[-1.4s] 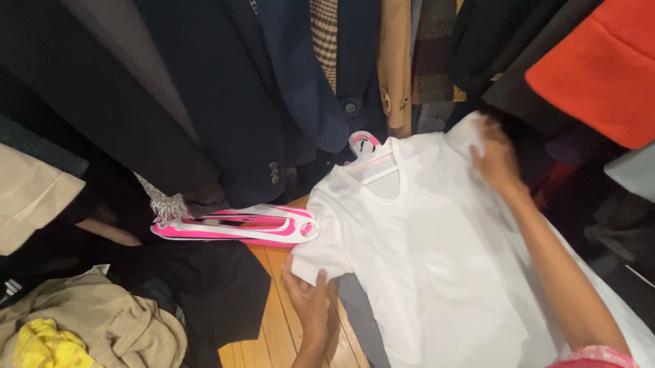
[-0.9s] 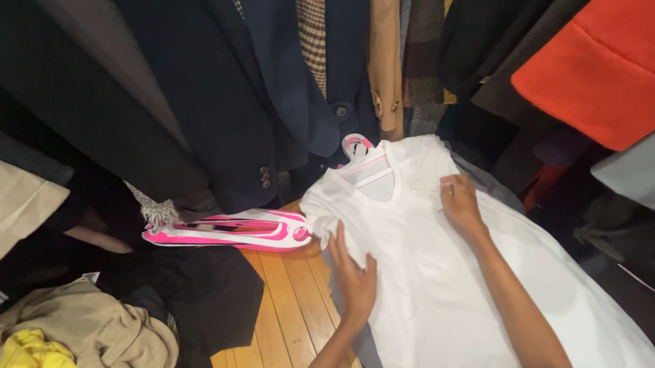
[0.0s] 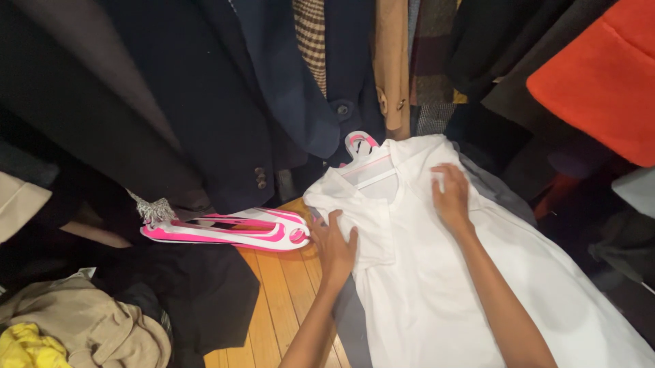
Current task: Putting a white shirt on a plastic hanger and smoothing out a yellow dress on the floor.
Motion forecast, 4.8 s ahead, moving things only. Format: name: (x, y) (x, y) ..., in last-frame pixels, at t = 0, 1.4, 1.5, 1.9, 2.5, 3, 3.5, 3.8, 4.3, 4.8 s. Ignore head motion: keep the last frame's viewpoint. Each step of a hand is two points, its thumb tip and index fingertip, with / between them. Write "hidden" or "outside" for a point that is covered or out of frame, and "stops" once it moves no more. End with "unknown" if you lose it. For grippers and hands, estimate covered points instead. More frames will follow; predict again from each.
white V-neck T-shirt: (455, 280) (459, 291) (460, 295) (463, 297) (472, 301) (473, 307) (467, 302) (454, 301) stops
left hand: (354, 230)/(339, 211) (359, 270)/(347, 246) (364, 274)/(353, 249) (343, 273)/(345, 263) (397, 355)/(361, 319) outside outside outside outside outside
right hand: (435, 180)/(432, 170) (476, 208)/(476, 196) (492, 213)/(497, 199) (539, 222)/(541, 222) (575, 284)/(597, 285) (640, 335)/(619, 325) (625, 338)/(639, 336) (570, 329)/(585, 325) (452, 328)/(448, 316) (307, 345)/(300, 347)

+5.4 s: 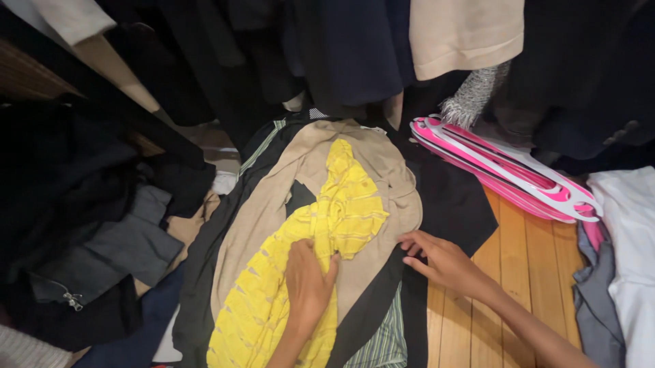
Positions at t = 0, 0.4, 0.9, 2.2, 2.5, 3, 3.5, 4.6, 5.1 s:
yellow patterned dress: (287, 268) (294, 267) (337, 292) (441, 309) (443, 311) (457, 297) (450, 307) (449, 306) (442, 298)
left hand: (335, 255)/(314, 248) (326, 257)/(336, 247) (420, 294)/(429, 275) (477, 245)/(454, 233) (475, 249)/(460, 245) (454, 206)/(424, 195) (429, 223)/(426, 199) (462, 230)/(445, 210) (449, 329)/(436, 314)
right hand: (405, 260)/(398, 244) (380, 249)/(368, 241) (408, 262)/(393, 243) (516, 247)/(525, 231) (501, 248)/(506, 227) (596, 233)/(608, 235) (572, 265)/(567, 261) (568, 259)/(570, 239) (488, 334)/(506, 343)

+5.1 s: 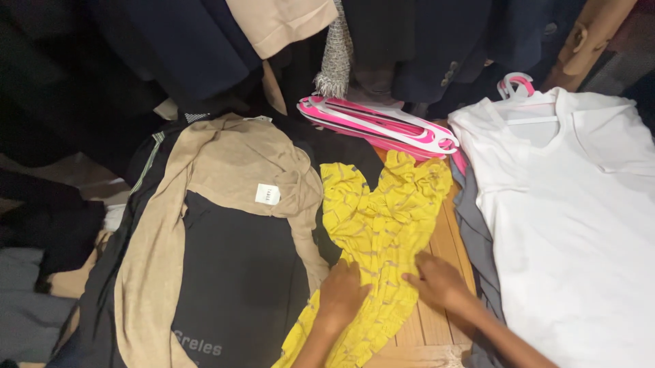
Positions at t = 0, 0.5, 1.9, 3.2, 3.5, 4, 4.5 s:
yellow patterned dress: (377, 258) (391, 271) (406, 273) (410, 261) (409, 261) (410, 255) (413, 256)
left hand: (370, 282)/(359, 273) (313, 253)/(316, 264) (359, 188)/(340, 176) (341, 177)/(342, 185) (330, 179)/(333, 182) (355, 188)/(341, 166) (386, 199)/(389, 184)
right hand: (404, 274)/(419, 276) (473, 231)/(465, 229) (413, 190)/(412, 171) (465, 209)/(469, 203) (479, 203)/(484, 203) (463, 172)/(455, 166) (444, 179)/(440, 168)

